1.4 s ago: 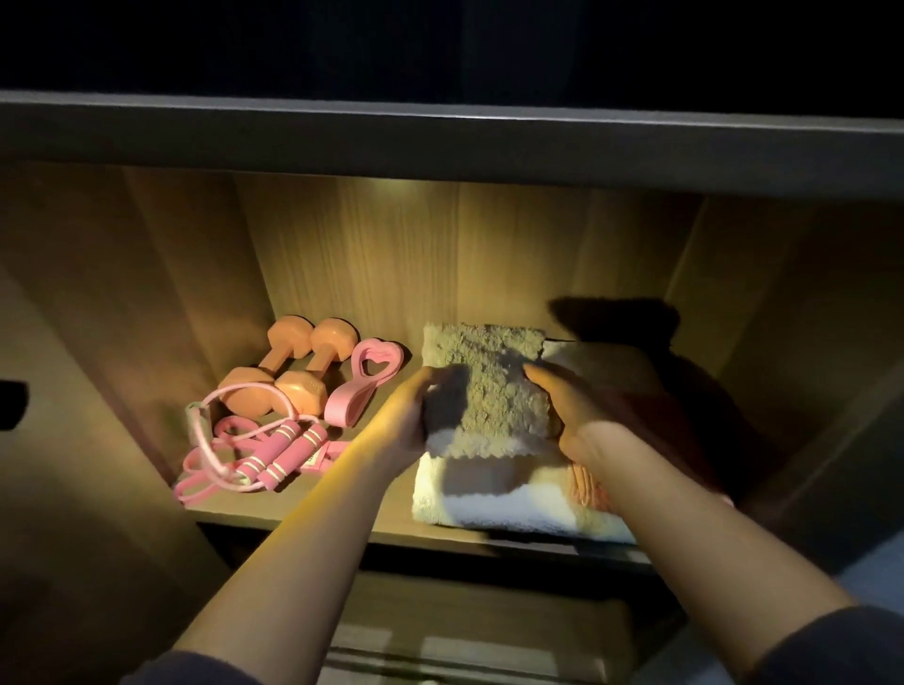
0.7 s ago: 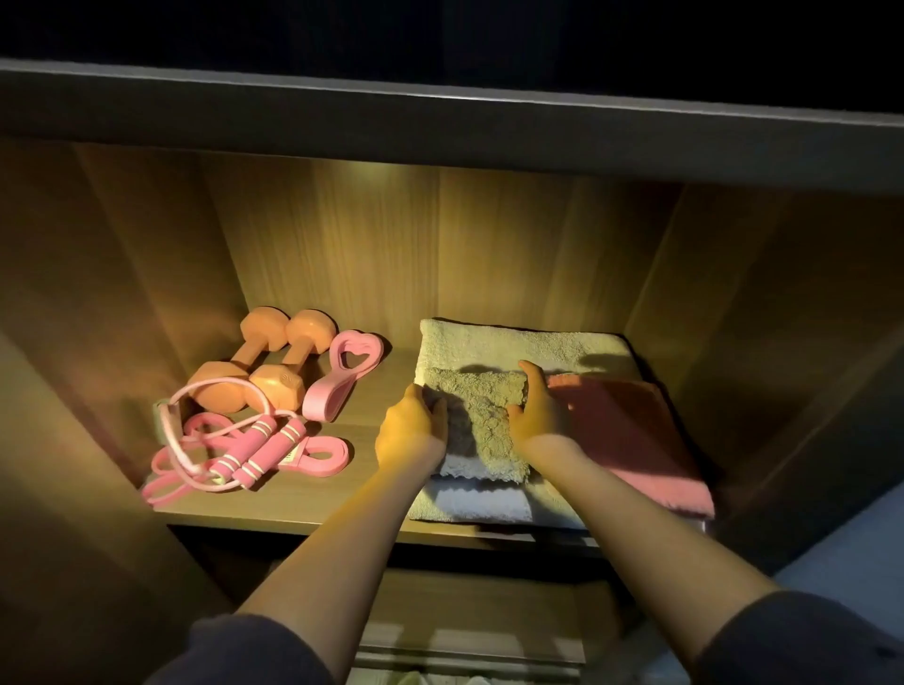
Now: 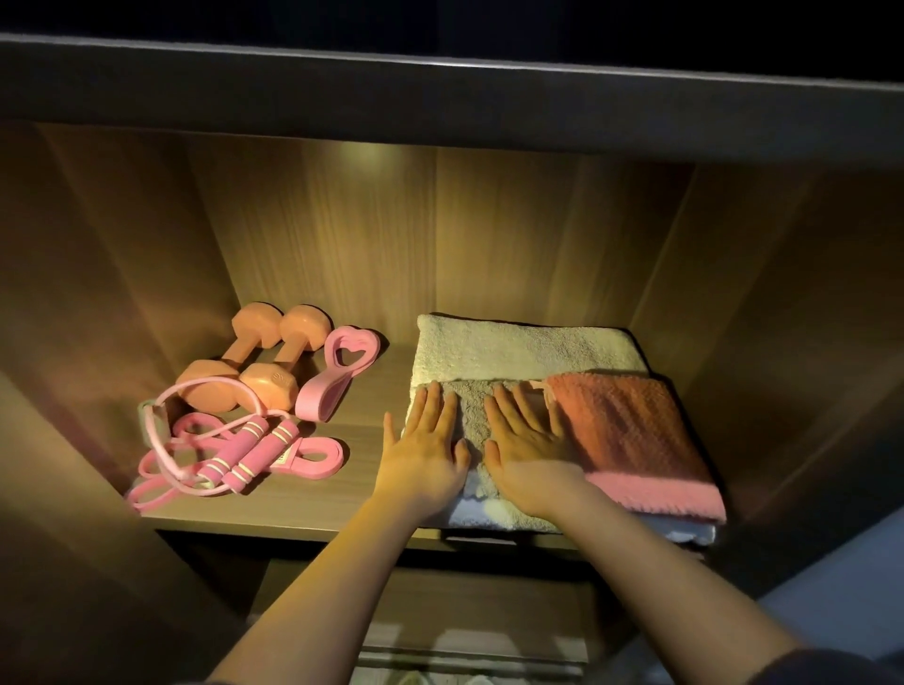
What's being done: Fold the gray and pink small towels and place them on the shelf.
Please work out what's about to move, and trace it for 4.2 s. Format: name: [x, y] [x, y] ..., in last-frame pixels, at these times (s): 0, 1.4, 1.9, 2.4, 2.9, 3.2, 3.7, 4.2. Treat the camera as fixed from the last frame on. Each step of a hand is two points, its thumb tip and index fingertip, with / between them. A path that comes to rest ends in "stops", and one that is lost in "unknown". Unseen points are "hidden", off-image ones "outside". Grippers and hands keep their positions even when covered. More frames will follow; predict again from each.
small gray textured towel: [473, 435] [473, 435] [478, 415] [478, 412] [466, 381] [480, 593] [519, 641] [438, 678]
left hand: [461, 434]/[450, 385] [508, 484]/[514, 419] [514, 456]/[509, 410] [492, 446]/[502, 407] [431, 310]/[423, 299] [386, 338]/[415, 331] [466, 388]/[457, 302] [412, 395]/[403, 385]
right hand: [490, 433]/[490, 390] [536, 447]/[542, 452] [542, 442]/[547, 466] [541, 418]/[528, 405] [519, 331]/[524, 326] [550, 330]/[544, 299] [568, 383]/[496, 350] [570, 468]/[641, 471]

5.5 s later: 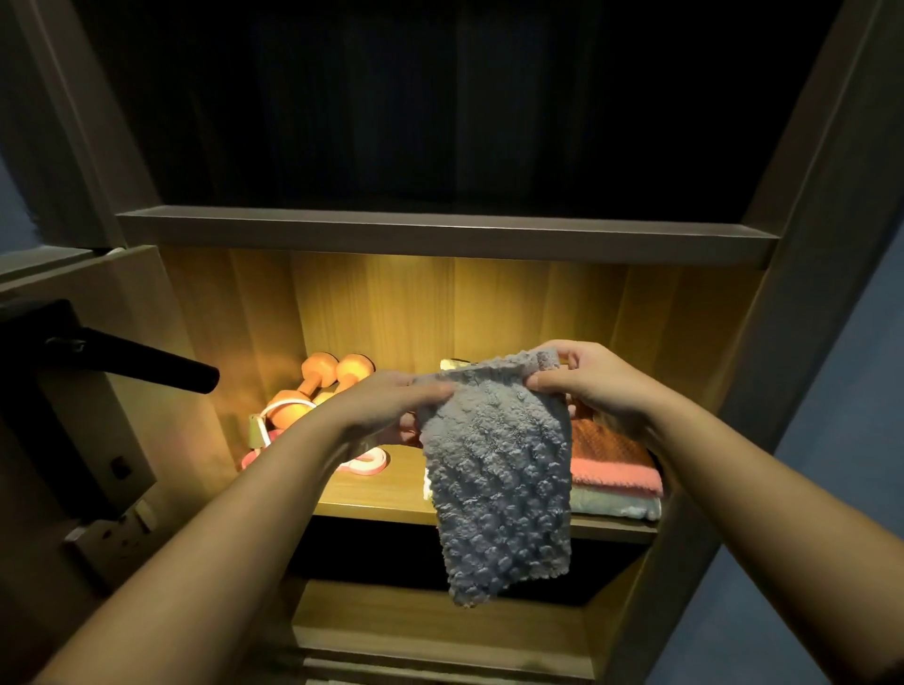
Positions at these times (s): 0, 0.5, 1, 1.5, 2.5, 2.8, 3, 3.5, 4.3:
small gray textured towel: [497, 473] [495, 463] [492, 466] [486, 462] [487, 454] [485, 456] [487, 457] [488, 438] [490, 406]
left hand: [459, 395]/[450, 411] [449, 405]/[453, 405] [451, 367]/[451, 375] [460, 382]/[451, 383] [439, 506]/[437, 495] [451, 502]/[434, 500] [453, 497]/[433, 499] [438, 476]/[453, 456] [456, 390]/[450, 407]
right hand: [523, 383]/[520, 374] [531, 381]/[549, 393] [522, 366]/[527, 369] [524, 387]/[522, 391] [530, 486]/[525, 489] [520, 507]/[515, 509] [523, 502]/[509, 506] [541, 479]/[524, 458] [525, 380]/[530, 397]

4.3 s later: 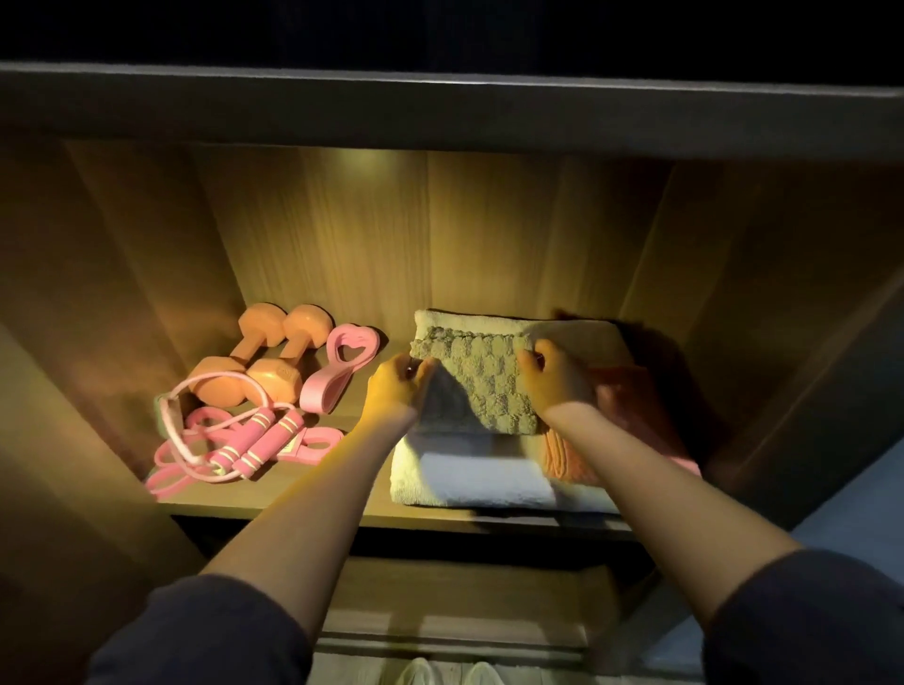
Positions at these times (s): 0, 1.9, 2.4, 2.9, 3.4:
small gray textured towel: [477, 384] [468, 410] [484, 409] stops
right hand: [524, 345]/[530, 367] [514, 380]/[521, 377] [495, 417]/[499, 379] [535, 395]/[534, 377] [547, 416]/[547, 385]

